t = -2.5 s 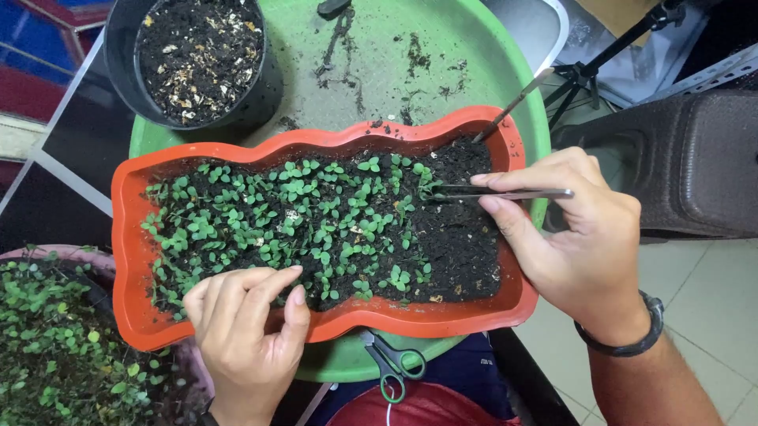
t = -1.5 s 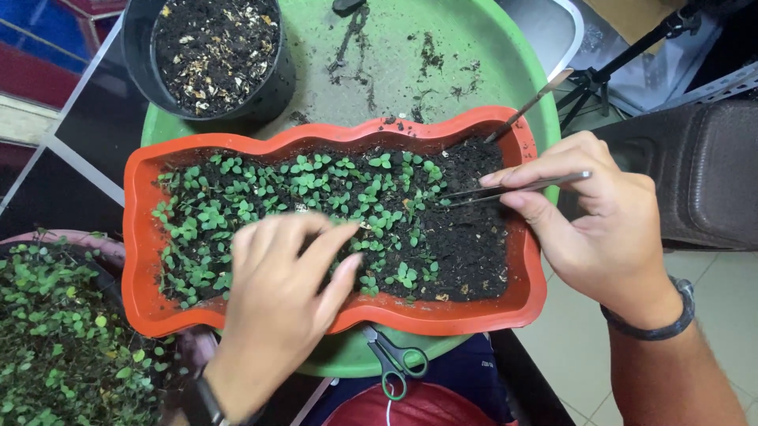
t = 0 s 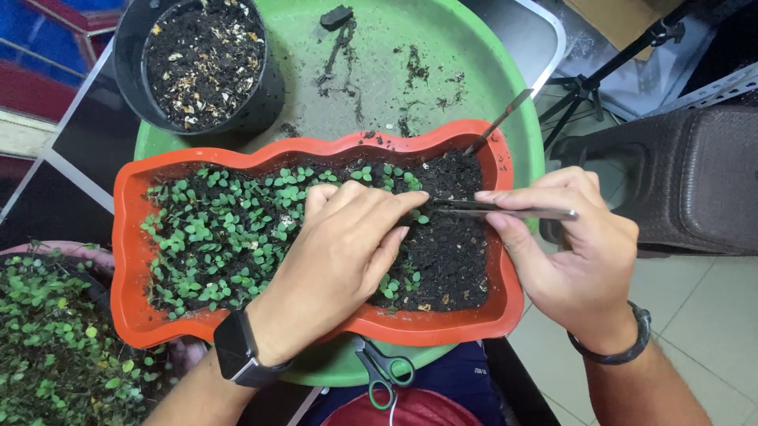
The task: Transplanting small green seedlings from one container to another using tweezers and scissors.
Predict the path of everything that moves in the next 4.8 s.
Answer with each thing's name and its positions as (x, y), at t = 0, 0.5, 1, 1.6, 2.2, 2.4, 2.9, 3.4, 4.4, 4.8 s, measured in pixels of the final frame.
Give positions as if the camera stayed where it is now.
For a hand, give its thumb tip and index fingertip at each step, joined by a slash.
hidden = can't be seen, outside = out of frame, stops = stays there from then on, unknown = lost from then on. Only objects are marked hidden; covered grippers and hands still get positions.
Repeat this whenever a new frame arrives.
metal tweezers: (502, 209) (498, 203) (492, 208) (492, 208) (495, 201) (483, 196) (481, 189) (506, 185) (496, 217) (499, 224)
small green seedling: hidden hidden hidden hidden hidden hidden (400, 213) (441, 197) (435, 203) (434, 206)
left hand: (402, 230)/(425, 200) (400, 232)/(421, 204) (399, 240)/(425, 218) (401, 205)/(385, 197) (410, 186)/(395, 183) (411, 188)/(397, 185) (353, 227)/(349, 212) (320, 264)/(319, 240) (318, 267)/(319, 248) (320, 266)/(320, 248)
right hand: (489, 206)/(503, 200) (484, 200)/(496, 194) (480, 205)/(489, 200) (483, 205)/(490, 197) (491, 199)/(499, 192) (477, 191)/(485, 184) (472, 185)/(479, 174) (504, 185)/(515, 173) (482, 209)/(496, 214) (496, 216)/(511, 218)

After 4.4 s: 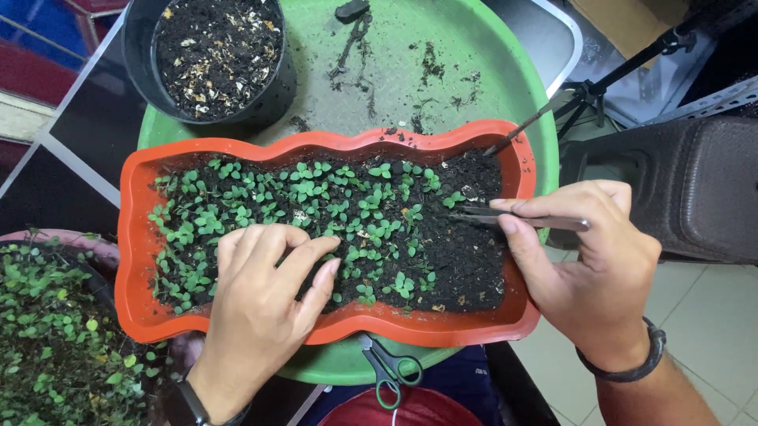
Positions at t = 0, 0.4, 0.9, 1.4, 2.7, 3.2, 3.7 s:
metal tweezers: (519, 218) (523, 225) (522, 226) (520, 245) hidden hidden hidden
green-handled scissors: (386, 367) (386, 367) (386, 367) (386, 367) (386, 367) (352, 328) (322, 295)
left hand: (333, 262)/(334, 243) (334, 262)/(334, 243) (333, 261)/(332, 247) (273, 289)/(272, 284) outside outside outside
right hand: (504, 209)/(520, 215) (520, 216)/(536, 219) (515, 219)/(530, 217) (515, 248)/(526, 243) unknown

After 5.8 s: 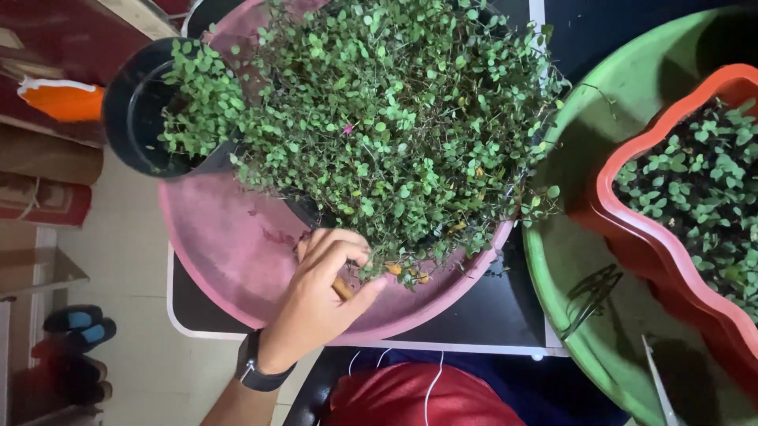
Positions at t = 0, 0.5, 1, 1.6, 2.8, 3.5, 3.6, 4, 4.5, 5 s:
green-handled scissors: hidden hidden (568, 394) (556, 386) (533, 321) (524, 311) (524, 312) (523, 310) (528, 314) (551, 228)
left hand: (384, 283)/(360, 273) (366, 256)/(363, 245) (441, 288)/(450, 277) (430, 261)/(429, 254) (389, 125)/(390, 98) (387, 167)/(395, 133) (383, 177)/(393, 147) (372, 191)/(379, 152) (422, 10)/outside outside

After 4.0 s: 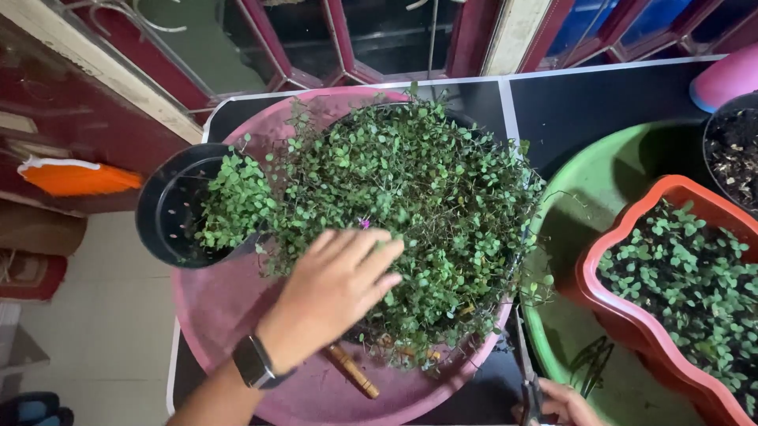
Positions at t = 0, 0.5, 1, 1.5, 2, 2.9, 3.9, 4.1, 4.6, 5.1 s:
green-handled scissors: (529, 381) (535, 382) (562, 315) (522, 192) (482, 176) (464, 143) (463, 145) (488, 150) (611, 391) outside
small green leafy cutting: hidden hidden hidden hidden (409, 88) (410, 87) (408, 81) (397, 60) (516, 161) outside
left hand: (393, 275)/(399, 241) (427, 126)/(413, 114) (409, 112)/(409, 115) (405, 104)/(407, 103) (403, 94)/(404, 90) (407, 88)/(417, 68) (405, 84)/(413, 56) (397, 67)/(406, 36) (518, 170)/(559, 107) outside
right hand: outside/(534, 382) outside/(538, 384) (563, 366)/(568, 322) (539, 246)/(553, 207) (506, 228)/(521, 173) (497, 172)/(504, 156) (491, 173)/(494, 153) (515, 186)/(518, 149) outside/(647, 397) outside

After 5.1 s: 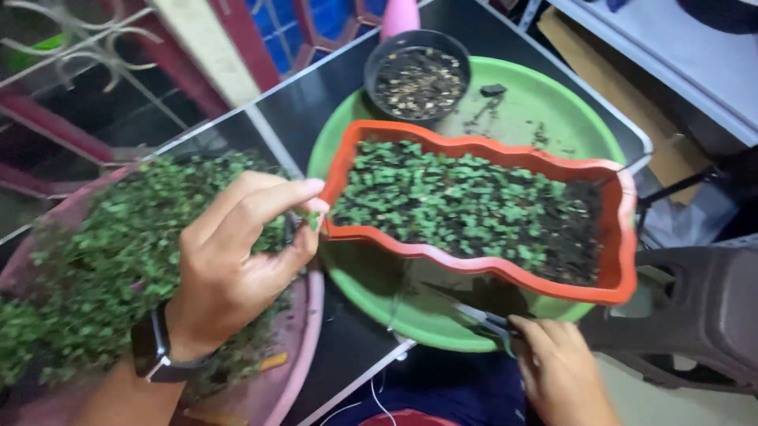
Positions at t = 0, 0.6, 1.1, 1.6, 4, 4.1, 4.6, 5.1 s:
thin metal spatula stick: (622, 169) (622, 169) (622, 169) (622, 169) hidden (612, 322) (528, 251) (547, 254)
small green leafy cutting: (313, 219) (367, 271) (358, 256) (356, 216) (363, 273) (361, 285) stops
left hand: (312, 215)/(315, 186) (371, 277)/(348, 241) (360, 271)/(337, 241) (351, 224)/(341, 210) (367, 279)/(357, 266) (366, 289)/(356, 275) (363, 295)/(354, 281) (364, 295)/(360, 274)
right hand: (516, 347)/(510, 319) (502, 329)/(502, 316) (475, 326)/(459, 310) (410, 299)/(402, 298) unknown

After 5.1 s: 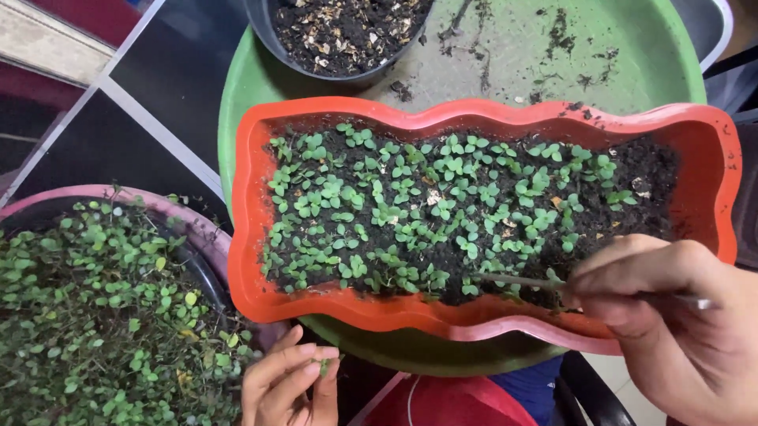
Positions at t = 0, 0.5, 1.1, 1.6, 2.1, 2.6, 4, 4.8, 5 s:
thin metal spatula stick: (580, 288) (540, 278) (543, 265) (562, 268) (666, 304) (607, 307) (625, 204) (549, 287) (532, 283)
small green leafy cutting: (323, 366) (325, 365) (327, 369) (329, 367) (326, 385) (350, 366) hidden (318, 342) (323, 342)
left hand: (332, 363)/(315, 357) (335, 365)/(317, 363) (334, 368)/(319, 368) (338, 362)/(322, 364) (329, 376)/(322, 388) (359, 354)/(349, 370) unknown
right hand: (601, 292)/(584, 280) (565, 295)/(543, 290) (570, 283)/(546, 278) (579, 289)/(565, 277) outside/(731, 307) (649, 330)/(624, 324) (675, 210)/(634, 218) (631, 323)/(568, 310) (614, 299)/(551, 311)

